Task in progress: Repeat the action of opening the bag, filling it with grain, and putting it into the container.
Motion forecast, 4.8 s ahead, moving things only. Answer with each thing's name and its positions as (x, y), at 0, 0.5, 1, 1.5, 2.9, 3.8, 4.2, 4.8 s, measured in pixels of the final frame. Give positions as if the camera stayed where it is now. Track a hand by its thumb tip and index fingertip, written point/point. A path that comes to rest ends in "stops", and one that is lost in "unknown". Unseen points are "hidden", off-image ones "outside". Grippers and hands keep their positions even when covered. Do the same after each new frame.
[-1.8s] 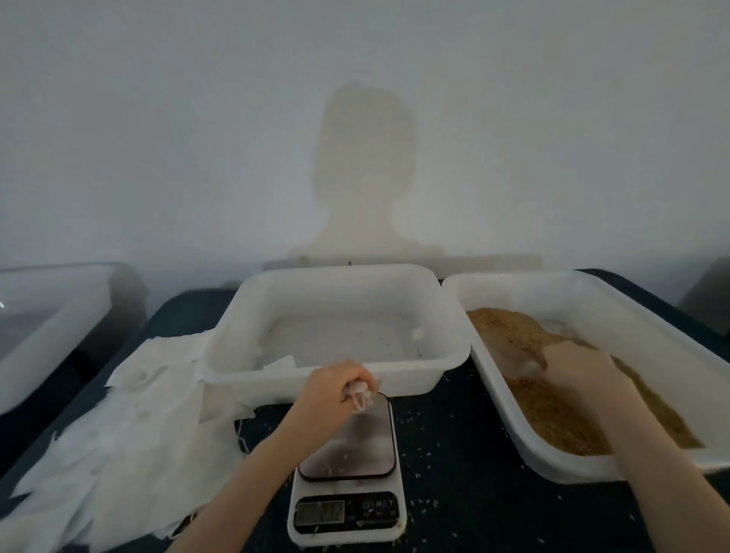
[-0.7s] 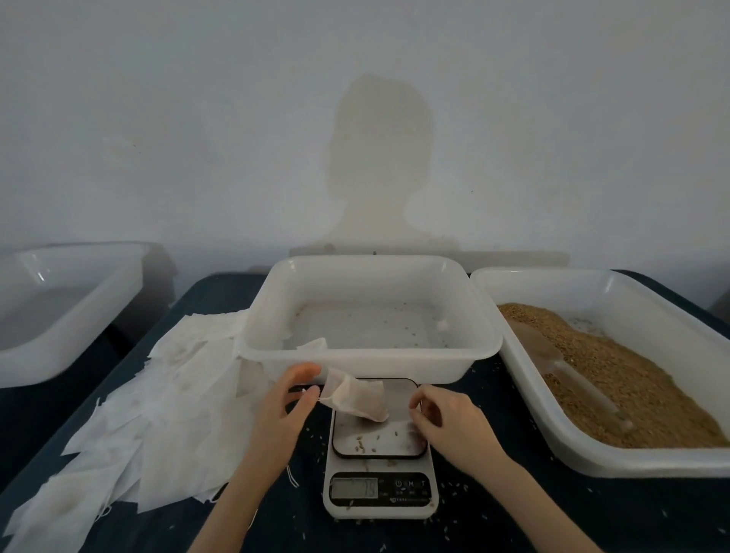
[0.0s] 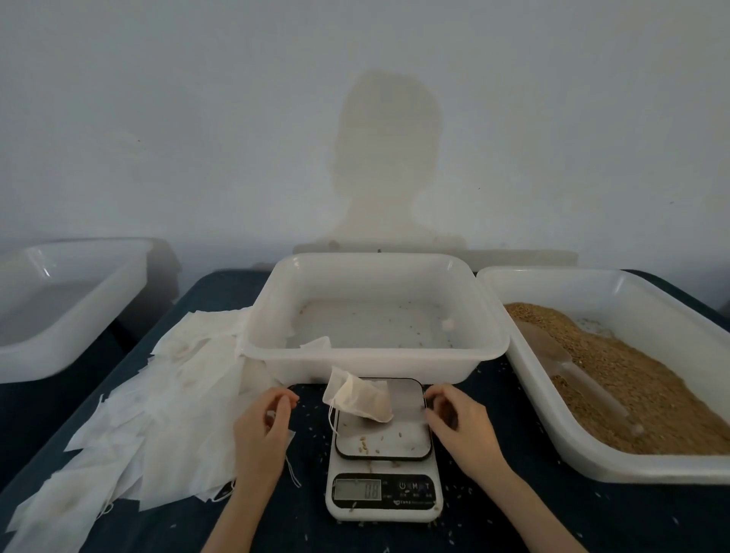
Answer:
white drawstring filter bag: (359, 397) (359, 397) (359, 397) (359, 397) (350, 371) (369, 376) (387, 378) (390, 405)
left hand: (283, 400)/(298, 400) (282, 401)/(298, 401) (283, 402)/(297, 401) (283, 402)/(298, 402) (343, 345)/(352, 345) (368, 339)/(376, 342) (389, 340)/(396, 342) (382, 381)/(386, 381)
right hand: (420, 412)/(421, 400) (390, 488)/(396, 385) (392, 481)/(395, 380) (393, 474)/(399, 373) (435, 395)/(416, 389) (423, 392)/(410, 394) (432, 394)/(419, 397) (433, 395)/(421, 397)

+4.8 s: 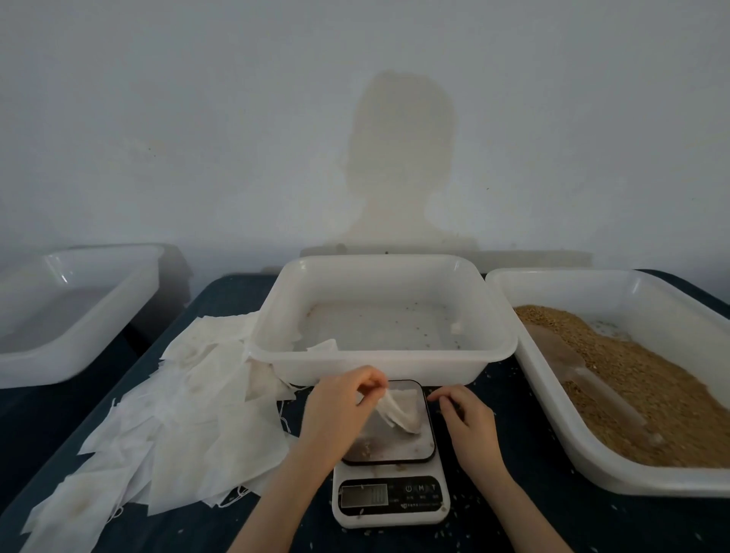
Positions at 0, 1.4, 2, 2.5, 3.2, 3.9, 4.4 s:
white drawstring filter bag: (396, 412) (368, 404) (366, 317) (357, 347) hidden hidden hidden
white drawstring filter bag: hidden hidden hidden (259, 422) (250, 368) (329, 331) (379, 321)
left hand: (387, 387)/(392, 386) (307, 407)/(315, 402) (296, 385)/(308, 388) (257, 415)/(267, 415) (230, 358)/(240, 354) (311, 325)/(313, 313) (375, 319)/(371, 325)
right hand: (441, 400)/(428, 403) (351, 410)/(352, 370) (358, 290)/(349, 290) (347, 343)/(345, 346) (296, 351)/(290, 348) (339, 330)/(336, 335) (377, 312)/(380, 315)

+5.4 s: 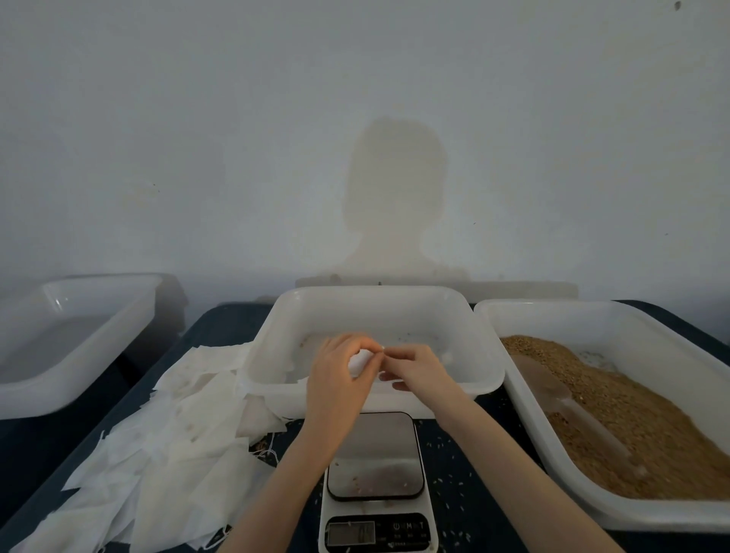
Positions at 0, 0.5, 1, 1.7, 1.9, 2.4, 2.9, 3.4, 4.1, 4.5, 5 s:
clear plastic scoop: (565, 404) (565, 404) (565, 404) (563, 402) (566, 399) (552, 380) (569, 364) (509, 341) (481, 357) (468, 348) (452, 300)
white drawstring filter bag: (362, 364) (379, 372) (411, 361) (482, 370) (491, 375) (485, 380) (472, 373) (411, 340) (410, 364) (405, 362) (408, 357)
left hand: (380, 354)/(383, 354) (401, 402)/(386, 331) (418, 372)/(409, 347) (477, 379)/(474, 374) (492, 380)/(487, 376) (488, 384)/(487, 373) (471, 382)/(473, 371) (417, 357)/(413, 342) (423, 374)/(416, 339) (432, 378)/(413, 345) (439, 361)/(414, 356)
right hand: (372, 358)/(361, 363) (373, 366)/(375, 373) (419, 370)/(403, 372) (568, 422)/(583, 413) (579, 418)/(590, 411) (576, 386)/(573, 383) (583, 379)/(580, 367) (535, 356)/(524, 337) (520, 366)/(490, 350) (490, 344)/(474, 326) (481, 274)/(444, 281)

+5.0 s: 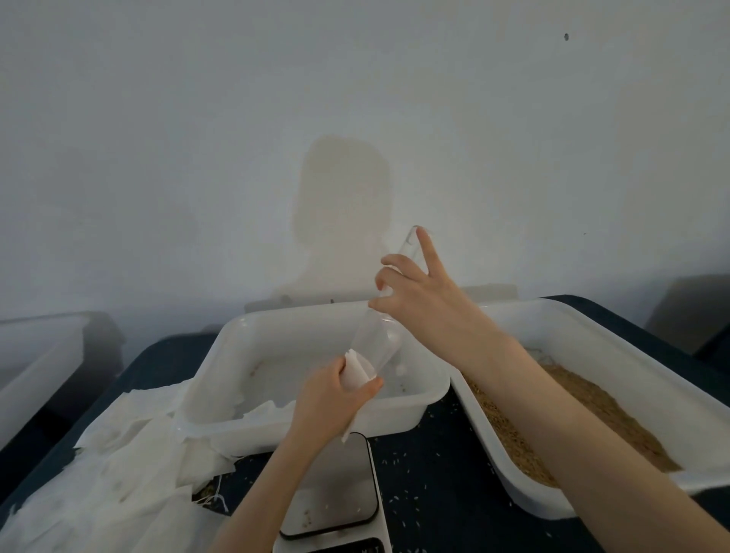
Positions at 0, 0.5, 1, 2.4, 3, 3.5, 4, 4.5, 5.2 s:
clear plastic scoop: (386, 317) (446, 326) (495, 399) (489, 405) stops
white drawstring filter bag: (356, 376) (356, 387) (343, 461) (326, 471) (301, 479) (309, 393) (327, 400) (324, 401) (321, 403)
white drawstring filter bag: hidden hidden hidden hidden hidden hidden hidden (216, 531) (204, 518)
left hand: (383, 377)/(360, 375) (360, 377)/(361, 376) (326, 460)/(344, 461) (249, 479)/(264, 476) (249, 480)/(264, 478) (249, 479)/(264, 479) (256, 475)/(268, 474) (229, 531)/(212, 523) (203, 518)/(205, 529)
right hand: (411, 289)/(380, 298) (477, 332)/(463, 315) (496, 397)/(516, 416) (379, 450)/(377, 462) (292, 490)/(304, 481) (325, 371)/(319, 368) (331, 391)/(334, 395) (268, 404)/(263, 417) (237, 487)/(241, 504)

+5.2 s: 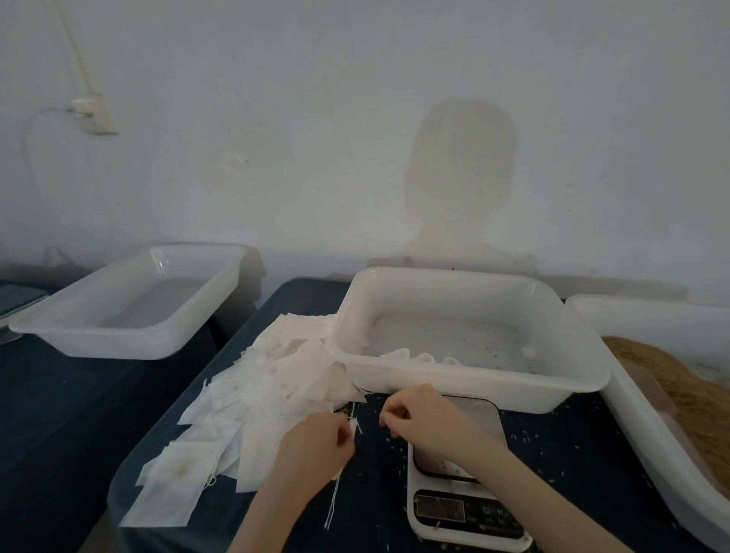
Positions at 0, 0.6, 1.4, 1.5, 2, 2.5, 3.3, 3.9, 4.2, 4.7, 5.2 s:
clear plastic scoop: (664, 410) (664, 410) (664, 410) (664, 410) (664, 410) (664, 410) (665, 414) (674, 396) (690, 380) (669, 345) (709, 376)
white drawstring filter bag: (350, 432) (377, 405) (423, 408) (416, 400) (447, 382) (500, 387) (594, 395) (593, 400) (580, 389) (544, 353) (550, 349)
left hand: (349, 431)/(350, 441) (386, 377)/(392, 387) (405, 375)/(402, 386) (413, 371)/(407, 383) (445, 364)/(436, 377) (534, 422)/(528, 356) (620, 414)/(599, 398) (620, 421)/(600, 404) (601, 410)/(596, 396) (563, 371)/(558, 358) (563, 368)/(552, 354)
right hand: (381, 415)/(382, 430) (381, 376)/(371, 399) (431, 379)/(436, 398) (432, 381)/(429, 378) (446, 383)/(451, 396) (514, 372)/(512, 374) (668, 428)/(710, 448) (695, 412)/(708, 416) (710, 408)/(712, 410) (714, 372)/(702, 369) outside

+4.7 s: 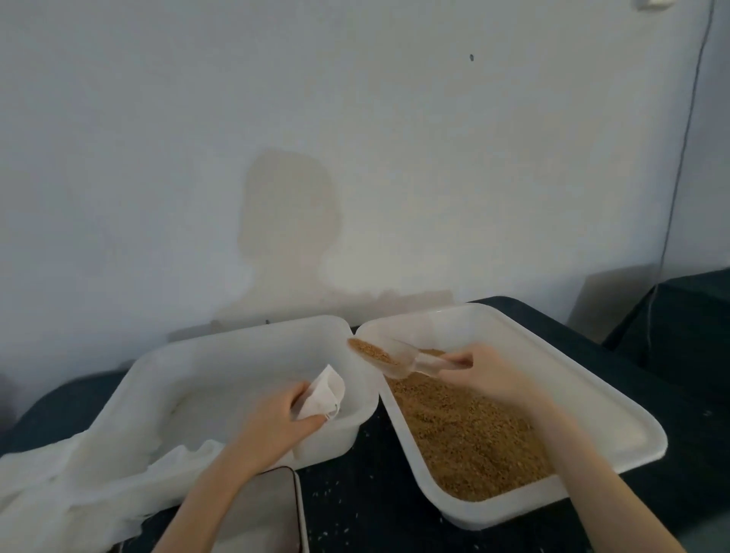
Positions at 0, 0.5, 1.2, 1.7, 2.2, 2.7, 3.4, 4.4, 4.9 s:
clear plastic scoop: (406, 359) (419, 385) (411, 391) (398, 342) (381, 325) (443, 364) (420, 421) stops
white drawstring filter bag: (321, 398) (328, 390) (344, 403) (358, 391) (361, 396) (310, 426) (239, 509) (218, 521) (215, 517)
left hand: (328, 415)/(320, 405) (332, 409)/(319, 400) (363, 422)/(360, 392) (382, 399)/(371, 382) (384, 384)/(374, 368) (323, 413)/(327, 413) (245, 526)/(248, 519) (143, 539)/(159, 529) (219, 475)/(212, 492)
right hand: (434, 374)/(428, 374) (455, 389)/(439, 385) (446, 391)/(428, 386) (414, 322)/(409, 300) (397, 287)/(388, 284) (469, 364)/(474, 363) (305, 433)/(319, 449) (310, 488)/(316, 504) (223, 509)/(235, 513)

